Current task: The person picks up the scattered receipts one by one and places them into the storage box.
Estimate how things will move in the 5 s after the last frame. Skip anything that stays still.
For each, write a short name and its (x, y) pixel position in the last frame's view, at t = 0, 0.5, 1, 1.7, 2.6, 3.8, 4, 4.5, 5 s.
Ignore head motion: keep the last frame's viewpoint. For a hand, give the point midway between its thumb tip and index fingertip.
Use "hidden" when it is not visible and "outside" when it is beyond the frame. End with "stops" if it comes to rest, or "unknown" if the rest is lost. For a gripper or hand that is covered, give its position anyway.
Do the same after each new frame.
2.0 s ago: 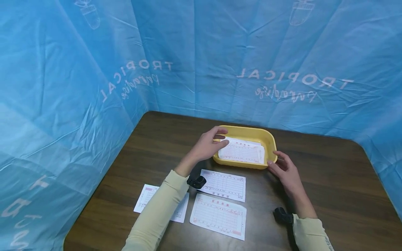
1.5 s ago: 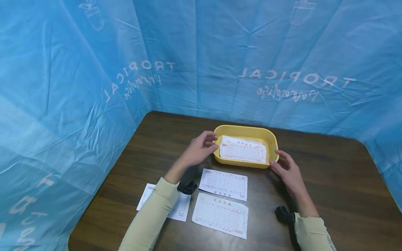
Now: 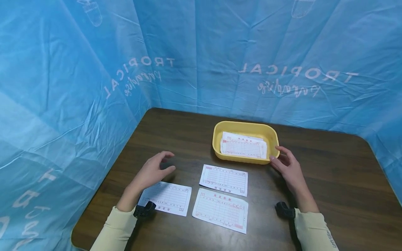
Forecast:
white paper receipt with purple print: (165, 198) (165, 198) (165, 198) (168, 196) (168, 193) (172, 176) (176, 174) (183, 167) (188, 162)
left hand: (175, 162) (164, 170) (155, 183) (156, 189) (157, 183) (158, 168) (161, 166) (168, 159) (173, 154)

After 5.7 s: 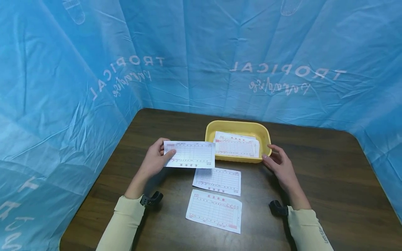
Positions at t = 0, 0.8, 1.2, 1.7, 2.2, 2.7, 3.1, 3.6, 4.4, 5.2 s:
white paper receipt with purple print: (189, 154) (195, 147) (198, 145) (203, 141) (207, 140) (215, 141) (221, 141) (229, 142) (235, 144) (232, 147)
left hand: (174, 147) (181, 141) (184, 140) (189, 136) (194, 135) (201, 134) (208, 133) (217, 134) (225, 137) (210, 136)

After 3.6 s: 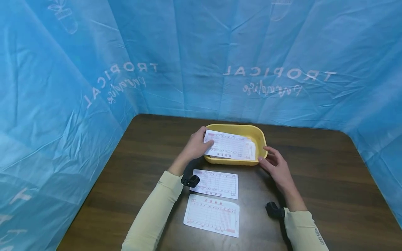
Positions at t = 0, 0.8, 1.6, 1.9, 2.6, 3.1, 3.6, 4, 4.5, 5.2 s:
left hand: (212, 137) (220, 140) (206, 140) (201, 144) (198, 165) (199, 175) (197, 180) (198, 177) (195, 173) (197, 169)

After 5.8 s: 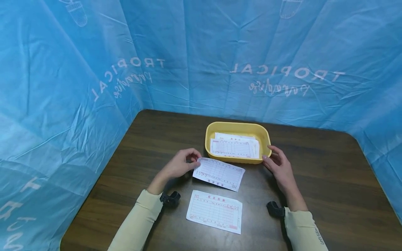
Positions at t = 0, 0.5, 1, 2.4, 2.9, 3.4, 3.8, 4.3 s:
white paper receipt with purple print: (219, 174) (222, 168) (223, 151) (231, 145) stops
left hand: (201, 162) (204, 157) (202, 144) (213, 136) (217, 139) (214, 138) (212, 150) (209, 168)

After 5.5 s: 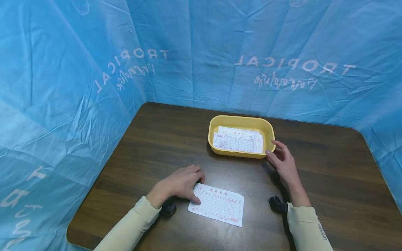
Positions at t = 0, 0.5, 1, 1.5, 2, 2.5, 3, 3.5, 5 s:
white paper receipt with red print: (217, 204) (215, 204) (216, 201) (216, 199) (217, 191) (218, 182) (220, 176) (223, 174) (227, 155)
left hand: (202, 194) (201, 194) (202, 188) (202, 188) (202, 183) (202, 176) (203, 172) (207, 169) (212, 152)

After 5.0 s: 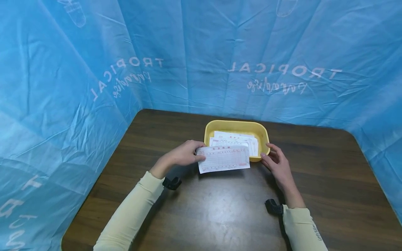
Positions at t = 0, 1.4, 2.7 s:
white paper receipt with red print: (223, 159) (224, 147) (232, 137)
left hand: (208, 156) (208, 145) (217, 134)

